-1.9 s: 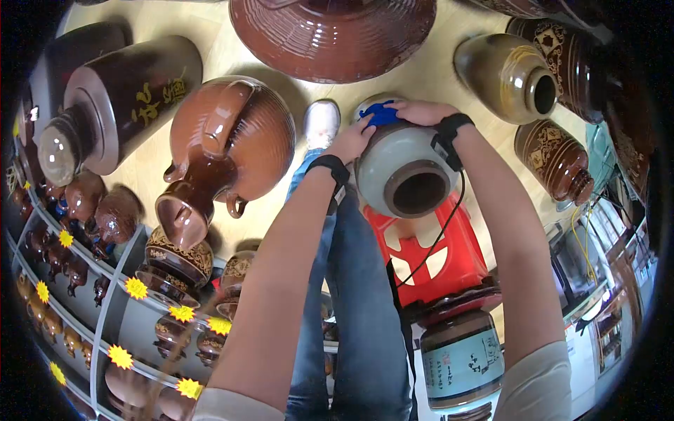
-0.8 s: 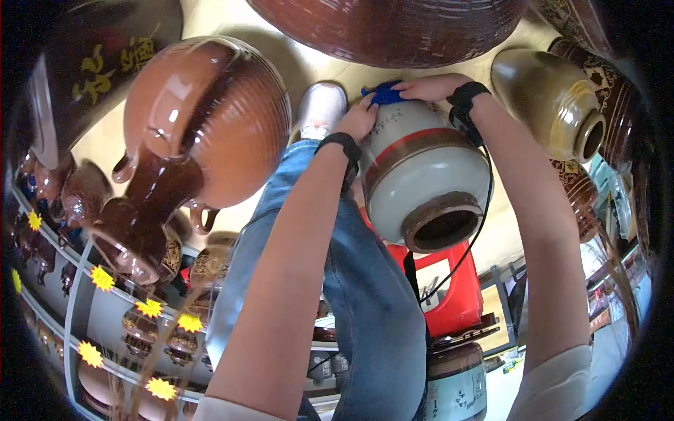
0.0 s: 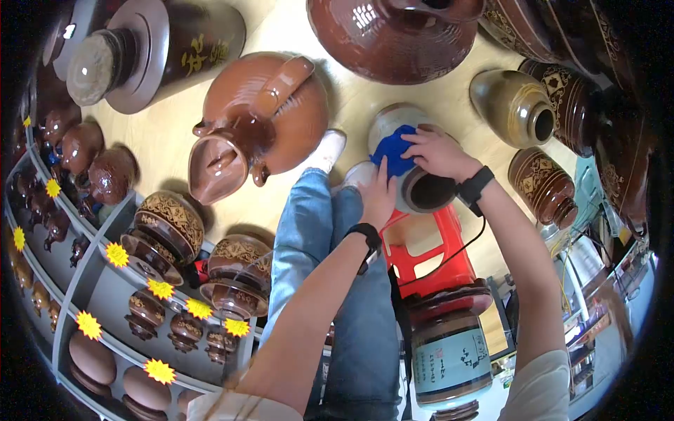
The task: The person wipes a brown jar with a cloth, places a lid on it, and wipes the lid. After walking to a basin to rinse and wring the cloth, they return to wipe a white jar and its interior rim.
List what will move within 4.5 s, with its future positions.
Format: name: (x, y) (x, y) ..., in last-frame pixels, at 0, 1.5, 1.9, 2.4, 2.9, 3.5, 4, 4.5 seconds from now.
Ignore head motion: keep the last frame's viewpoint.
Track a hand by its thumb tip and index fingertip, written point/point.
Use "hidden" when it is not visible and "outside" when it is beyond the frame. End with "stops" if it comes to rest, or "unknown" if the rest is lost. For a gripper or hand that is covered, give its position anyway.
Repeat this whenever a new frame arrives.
blue cleaning cloth: (394, 151) (364, 136) (369, 144) (375, 177) (379, 202) (389, 206) (383, 203) (401, 209)
left hand: (392, 175)/(382, 156) (366, 147)/(365, 140) (370, 172)/(370, 164) (377, 199)/(380, 186) (372, 204)/(378, 193) (383, 204)/(383, 202) (378, 198)/(379, 190) (358, 171)/(360, 167)
right hand: (417, 159)/(408, 155) (364, 127)/(367, 125) (365, 160)/(373, 158) (370, 204)/(372, 188) (376, 221)/(383, 213) (391, 213)/(395, 212) (392, 211)/(399, 201) (377, 179)/(387, 174)

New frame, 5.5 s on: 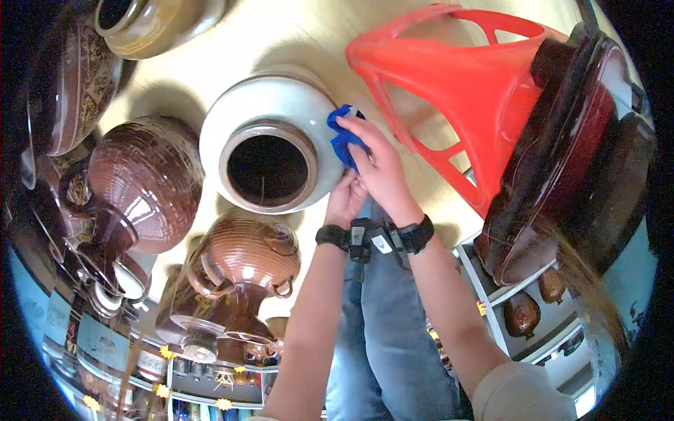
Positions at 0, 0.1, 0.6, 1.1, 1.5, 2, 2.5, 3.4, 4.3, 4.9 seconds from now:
blue cleaning cloth: (347, 135) (345, 128) (342, 157) (339, 182) (337, 199) (345, 221) (355, 280) (331, 343) (301, 329) (245, 373)
left hand: (355, 169)/(357, 159) (355, 168)/(358, 160) (249, 198)/(254, 185) (246, 204)/(240, 196) (245, 203)/(236, 197) (254, 228)/(250, 213) (293, 303)/(297, 293) (318, 355)/(322, 347) (280, 360)/(282, 348) (218, 359)/(220, 342)
right hand: (352, 145)/(342, 121) (352, 133)/(343, 109) (336, 93)/(329, 90) (327, 141)/(320, 142) (333, 161)/(315, 164) (351, 187)/(331, 201) (342, 263)/(335, 257) (320, 343)/(312, 324) (289, 315)/(281, 296) (216, 374)/(195, 315)

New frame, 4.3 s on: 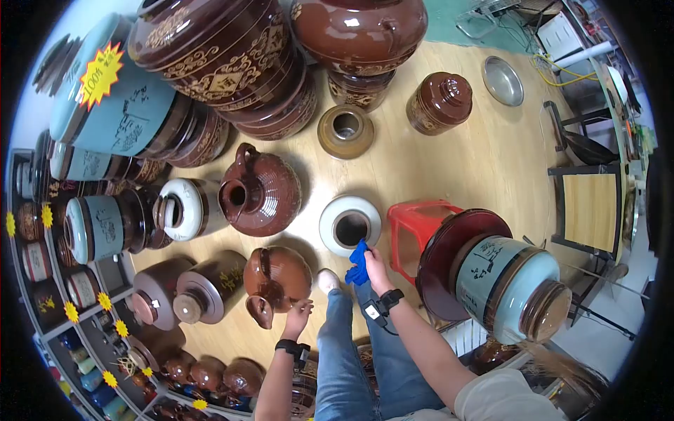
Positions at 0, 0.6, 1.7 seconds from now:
blue cleaning cloth: (358, 264) (380, 228) (374, 219)
left hand: (308, 305)/(310, 303) (311, 265)/(311, 263) (271, 244)/(276, 244)
right hand: (364, 251)/(360, 249) (393, 215)/(386, 214) (386, 209)/(381, 207)

